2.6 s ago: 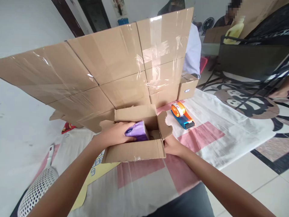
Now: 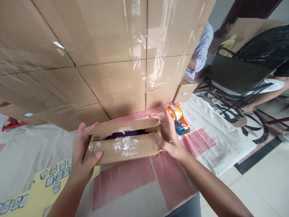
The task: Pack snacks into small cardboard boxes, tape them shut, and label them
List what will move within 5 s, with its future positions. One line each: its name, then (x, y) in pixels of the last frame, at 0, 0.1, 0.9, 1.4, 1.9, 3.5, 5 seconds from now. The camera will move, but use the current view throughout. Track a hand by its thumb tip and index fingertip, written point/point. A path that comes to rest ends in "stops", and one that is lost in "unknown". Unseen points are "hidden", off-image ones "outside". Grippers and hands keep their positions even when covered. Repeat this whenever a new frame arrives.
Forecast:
small cardboard box: (126, 142) (125, 142) (131, 142) (132, 137) (126, 139) stops
orange and blue tape dispenser: (179, 119) (179, 119) (178, 121) (173, 120) (178, 122) hidden (187, 119)
strip of clear tape: hidden hidden hidden hidden hidden (185, 148) (118, 139)
left hand: (99, 146)/(83, 124) (99, 147)/(91, 126) (124, 152)/(123, 135) (126, 148)/(129, 137) (189, 140)/(182, 135) (183, 149)/(183, 152) (122, 146)/(122, 151)
right hand: (156, 140)/(161, 112) (157, 139)/(154, 119) (182, 121)/(176, 109) (178, 114)/(176, 120) (191, 120)/(189, 128) unknown

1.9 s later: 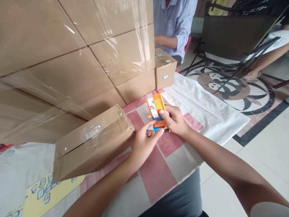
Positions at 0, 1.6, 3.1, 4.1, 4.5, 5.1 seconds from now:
small cardboard box: (93, 143) (93, 143) (93, 143) (89, 149) (83, 153) (89, 151)
orange and blue tape dispenser: (158, 111) hidden (165, 106) stops
strip of clear tape: hidden (164, 139) (45, 162) (76, 144) (63, 148) (77, 145)
left hand: (163, 131)/(159, 125) (163, 140)/(164, 143) (63, 162)/(75, 163) (87, 152)/(92, 145) (72, 156)/(78, 151) (85, 149)/(79, 146)

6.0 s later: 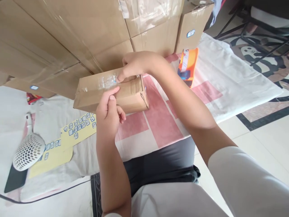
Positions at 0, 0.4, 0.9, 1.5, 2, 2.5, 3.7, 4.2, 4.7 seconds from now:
small cardboard box: (112, 92) (111, 89) (112, 91) (108, 92) (212, 24) (231, 55) (208, 42) stops
orange and blue tape dispenser: (187, 66) (187, 66) (187, 66) (187, 66) (187, 65) (187, 64) (143, 89) stops
small cardboard box: (29, 86) (29, 86) (29, 86) (29, 86) (29, 86) (29, 86) (16, 80) (2, 79) outside
strip of clear tape: (111, 82) (108, 79) (105, 79) (101, 84) hidden hidden hidden hidden hidden
left hand: (115, 95)/(120, 88) (127, 104)/(114, 91) (126, 102)/(117, 91) (122, 106)/(113, 98) (159, 107)/(158, 94) (191, 79)/(183, 65) (20, 88)/(15, 88) (11, 81)/(0, 85) (4, 171)/(1, 157)
right hand: (118, 62)/(135, 76) (119, 77)/(131, 77) (116, 77)/(127, 79) (120, 92)/(119, 55) (232, 71)/outside (230, 77)/(275, 49) unknown

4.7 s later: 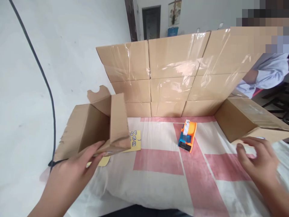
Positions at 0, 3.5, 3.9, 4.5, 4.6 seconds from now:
orange and blue tape dispenser: (187, 135) (199, 127) (199, 129) (196, 126) (196, 126)
small cardboard box: (96, 127) (171, 145) (171, 145) (170, 143) (169, 143)
red snack packet: hidden (174, 143) (172, 143) (167, 141) (167, 141)
left hand: (100, 153)/(102, 142) (155, 135)/(152, 139) (153, 136)/(151, 138) (152, 143)/(147, 141) (149, 142)/(148, 139)
right hand: (238, 145)/(240, 142) (211, 125)/(205, 124) (210, 125)/(203, 126) (195, 143)/(194, 126) (193, 142)/(193, 125)

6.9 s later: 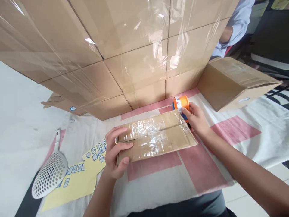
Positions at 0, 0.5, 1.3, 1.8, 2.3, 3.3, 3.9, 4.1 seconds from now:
orange and blue tape dispenser: (182, 107) (183, 108) (191, 109) (200, 109) (197, 109) (191, 109) (191, 111) (191, 112)
small cardboard box: (154, 137) (155, 135) (155, 133) (155, 131) (148, 122) (134, 121) stops
left hand: (127, 157)/(132, 147) (130, 164)/(141, 157) (153, 157)/(159, 147) (170, 143)/(168, 125) (159, 129)/(159, 114) (197, 127)/(197, 128) (198, 129)/(196, 128) (197, 130)/(195, 127)
right hand: (181, 107)/(181, 106) (183, 105)/(184, 111) (201, 99)/(196, 106) (213, 94)/(205, 102) unknown

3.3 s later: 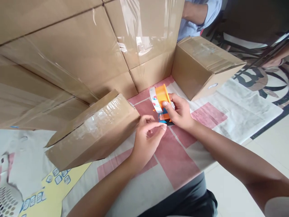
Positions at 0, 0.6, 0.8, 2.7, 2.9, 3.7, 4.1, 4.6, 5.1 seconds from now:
orange and blue tape dispenser: (161, 104) (162, 106) (162, 107) hidden (165, 99) (150, 112) stops
strip of clear tape: hidden hidden hidden (174, 137) (172, 135) (132, 116) (72, 107) (81, 108) (86, 109)
left hand: (166, 125)/(167, 125) (168, 127)/(168, 125) (168, 127)/(167, 124) (177, 137)/(177, 145) (174, 136)/(175, 144) (140, 121)/(145, 128) (83, 108)/(95, 115) (90, 108)/(103, 115) (96, 113)/(107, 114)

